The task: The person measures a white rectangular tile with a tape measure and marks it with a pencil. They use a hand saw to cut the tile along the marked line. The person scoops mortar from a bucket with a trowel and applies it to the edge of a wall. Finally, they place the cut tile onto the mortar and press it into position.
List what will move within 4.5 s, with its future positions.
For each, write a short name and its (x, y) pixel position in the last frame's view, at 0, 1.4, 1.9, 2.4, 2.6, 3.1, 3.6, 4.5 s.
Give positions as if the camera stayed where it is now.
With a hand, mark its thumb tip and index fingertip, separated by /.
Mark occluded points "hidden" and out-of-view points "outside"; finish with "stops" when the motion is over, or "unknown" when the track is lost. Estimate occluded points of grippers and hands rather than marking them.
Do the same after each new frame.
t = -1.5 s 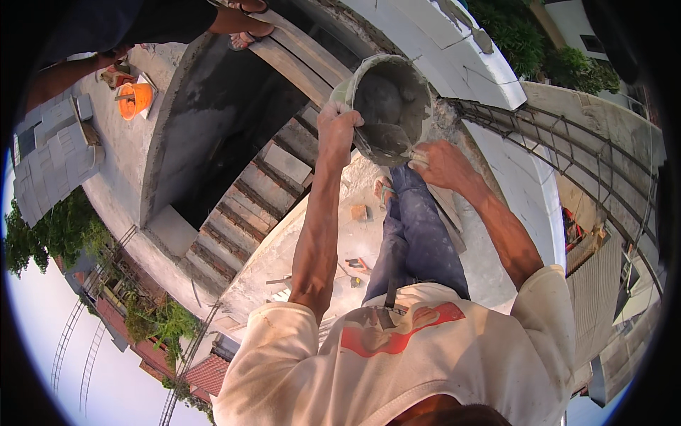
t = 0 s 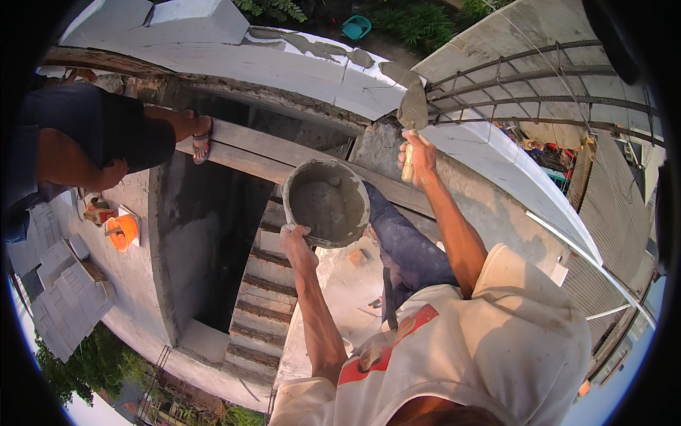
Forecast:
gray mortar bucket: (326, 203) (326, 185) (325, 214) (321, 221) (307, 216) (284, 198) (279, 203) (316, 255)
wooden-handled trowel: (412, 126) (383, 130) (402, 79) (370, 89) (326, 115) (307, 180) (318, 204) (242, 55)
left hand: (305, 228)/(300, 227) (307, 214)/(300, 213) (307, 241)/(303, 242) (306, 242)/(301, 242) (299, 240)/(294, 240) (279, 218)/(273, 219) (274, 223)/(268, 224) (315, 286)/(311, 286)
right hand: (409, 133)/(404, 138) (408, 152)/(407, 155) (404, 104)/(407, 95) (366, 96)/(360, 108) (337, 136)/(344, 142) (336, 190)/(330, 185) (342, 207)/(345, 195) (220, 74)/(228, 73)

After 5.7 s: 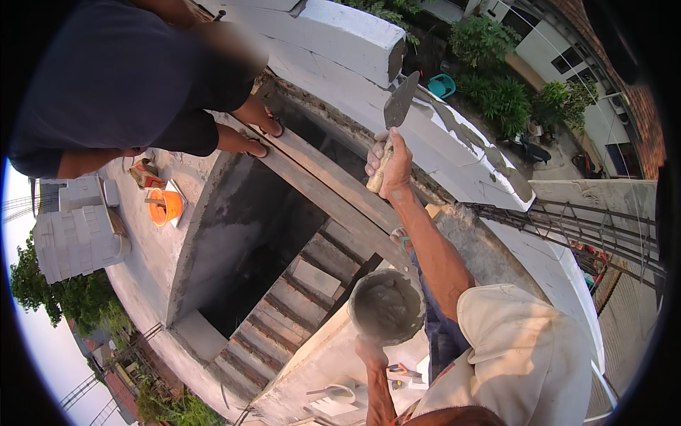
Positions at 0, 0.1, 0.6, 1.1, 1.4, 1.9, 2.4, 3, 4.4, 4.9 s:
gray mortar bucket: (386, 307) (387, 307) (379, 266) (352, 211) (351, 221) stops
wooden-handled trowel: (394, 119) (388, 104) (381, 221) (363, 213) (368, 228) stops
white rectangular block: hidden hidden hidden hidden hidden hidden (492, 351) (470, 345) (466, 349) (499, 343)
left hand: (375, 340)/(370, 335) (377, 341)/(372, 335) (373, 292)/(370, 291) (351, 238)/(351, 236) (352, 255)/(354, 252) (426, 362)/(414, 357) (405, 365)/(401, 367) (425, 363)/(407, 351) (429, 360)/(411, 351) (471, 353)/(462, 343)
right hand: (391, 128)/(375, 135) (395, 106)/(372, 120) (389, 235)/(392, 235) (369, 228)/(374, 219) (400, 258)/(399, 239) (466, 330)/(466, 321) (477, 367)/(474, 365) (466, 359)/(477, 358) (446, 370)/(459, 368) (488, 382)/(505, 373)

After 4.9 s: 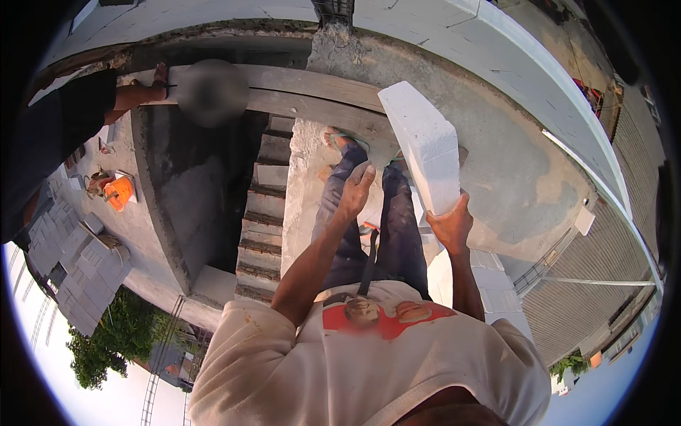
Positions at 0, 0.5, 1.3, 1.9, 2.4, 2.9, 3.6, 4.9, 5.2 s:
white rectangular block: (424, 147) (308, 117) (172, 33) outside outside outside outside outside outside
left hand: (371, 167)/(366, 160) (294, 140)/(334, 113) (206, 175)/(219, 169) (261, 225)/(271, 223) (222, 211)/(233, 211) (222, 214)/(232, 213) (219, 212)/(229, 212) (178, 147)/(192, 145) (161, 138)/(174, 135)
right hand: (430, 212)/(457, 194) (357, 214)/(366, 135) (209, 39)/outside outside unknown

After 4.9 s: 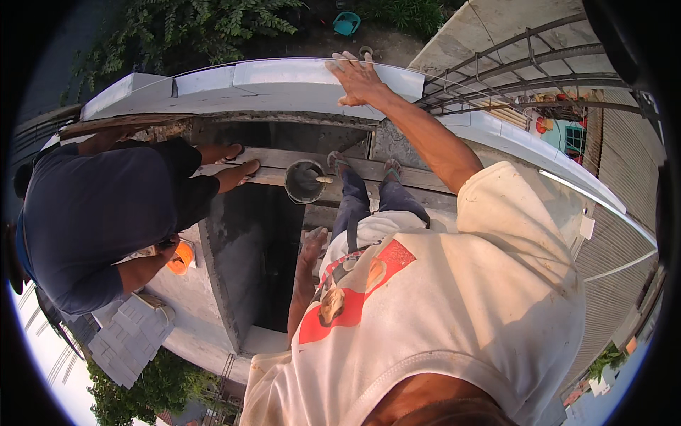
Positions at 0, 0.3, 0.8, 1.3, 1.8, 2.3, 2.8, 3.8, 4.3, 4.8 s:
white rectangular block: (328, 79) (325, 78) (325, 78) (325, 78) (325, 78) (323, 62) (324, 63) (330, 76) (336, 88) (320, 83)
left hand: (324, 231)/(325, 228) (335, 227)/(332, 223) (314, 182)/(308, 184) (346, 179)/(336, 183) (346, 204)/(345, 202) (398, 234)/(402, 233) (430, 251)/(433, 246) (440, 266)/(441, 262) (338, 273)/(339, 275) (238, 248)/(242, 248)
right hand: (343, 101)/(328, 64) (361, 162)/(359, 135) (414, 205)/(405, 207) (393, 242)/(389, 232) (394, 129)/(388, 107) (364, 64)/(345, 38) (360, 63)/(340, 41) (389, 81)/(370, 58) (420, 124)/(405, 97) (340, 66)/(319, 39)

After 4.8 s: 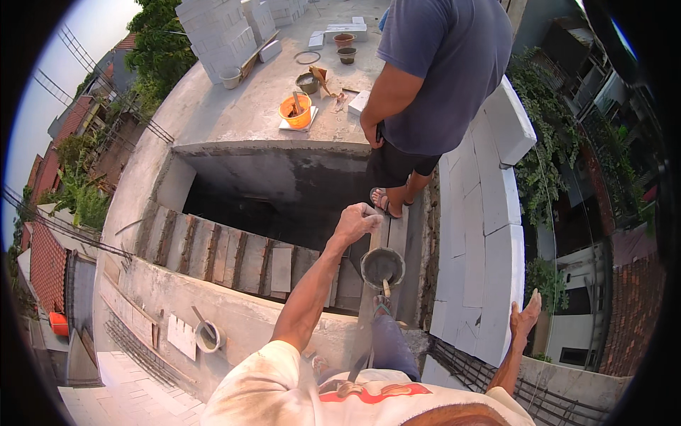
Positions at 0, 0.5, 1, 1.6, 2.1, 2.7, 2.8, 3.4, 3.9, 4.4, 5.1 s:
white rectangular block: (502, 293) (502, 288) (502, 286) (508, 290) (504, 279) (506, 287) (506, 294) (498, 279) (504, 291) (505, 289) (499, 286)
left hand: (381, 217)/(375, 219) (369, 246)/(363, 233) (352, 268)/(351, 252) (369, 134)/(350, 108) (378, 123)/(360, 100) (313, 143)/(313, 148) (306, 147)/(306, 147) (294, 160)/(288, 143) (316, 225)/(314, 230) (334, 342)/(332, 331) (327, 326)/(327, 323)
right hand: (516, 307)/(537, 290) (505, 309)/(525, 295) (505, 311)/(522, 299) (512, 303)/(529, 287) (516, 292)/(533, 277) (521, 291)/(536, 276) (522, 290)/(534, 274) (500, 289)/(521, 275) (506, 297)/(524, 281) (509, 297)/(525, 280) (504, 295)/(519, 276)

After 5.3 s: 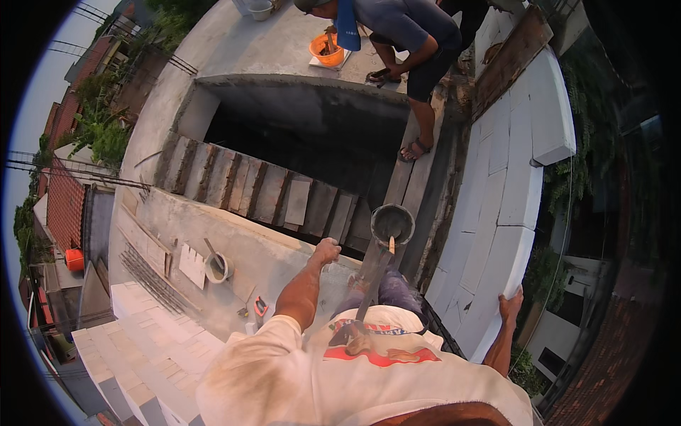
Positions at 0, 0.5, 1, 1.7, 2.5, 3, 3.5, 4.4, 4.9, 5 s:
white rectangular block: (500, 285) (501, 283) (497, 282) (499, 284) (497, 294) (497, 294) (497, 285) (497, 288) (488, 299) (485, 300)
wooden-handled hammer: (330, 44) (330, 44) (330, 44) (379, 132) (481, 367) (551, 357) (597, 297) (567, 310) (569, 374) (570, 378)
left hand: (340, 251)/(338, 250) (339, 227)/(339, 222) (343, 197)/(338, 206) (364, 161)/(355, 153) (383, 306)/(392, 306) (521, 222)/(526, 220) (523, 230)/(524, 230) (521, 219)/(521, 221) (483, 297)/(503, 306) (481, 297)/(497, 307)
right hand: (501, 296)/(521, 284) (501, 297)/(521, 284) (499, 298)/(520, 285) (500, 294)/(523, 282) (381, 334)/(387, 322) (438, 332)/(443, 330) (485, 299)/(500, 297) (487, 279)/(511, 273) (463, 331)/(479, 337) (463, 341)/(478, 347)

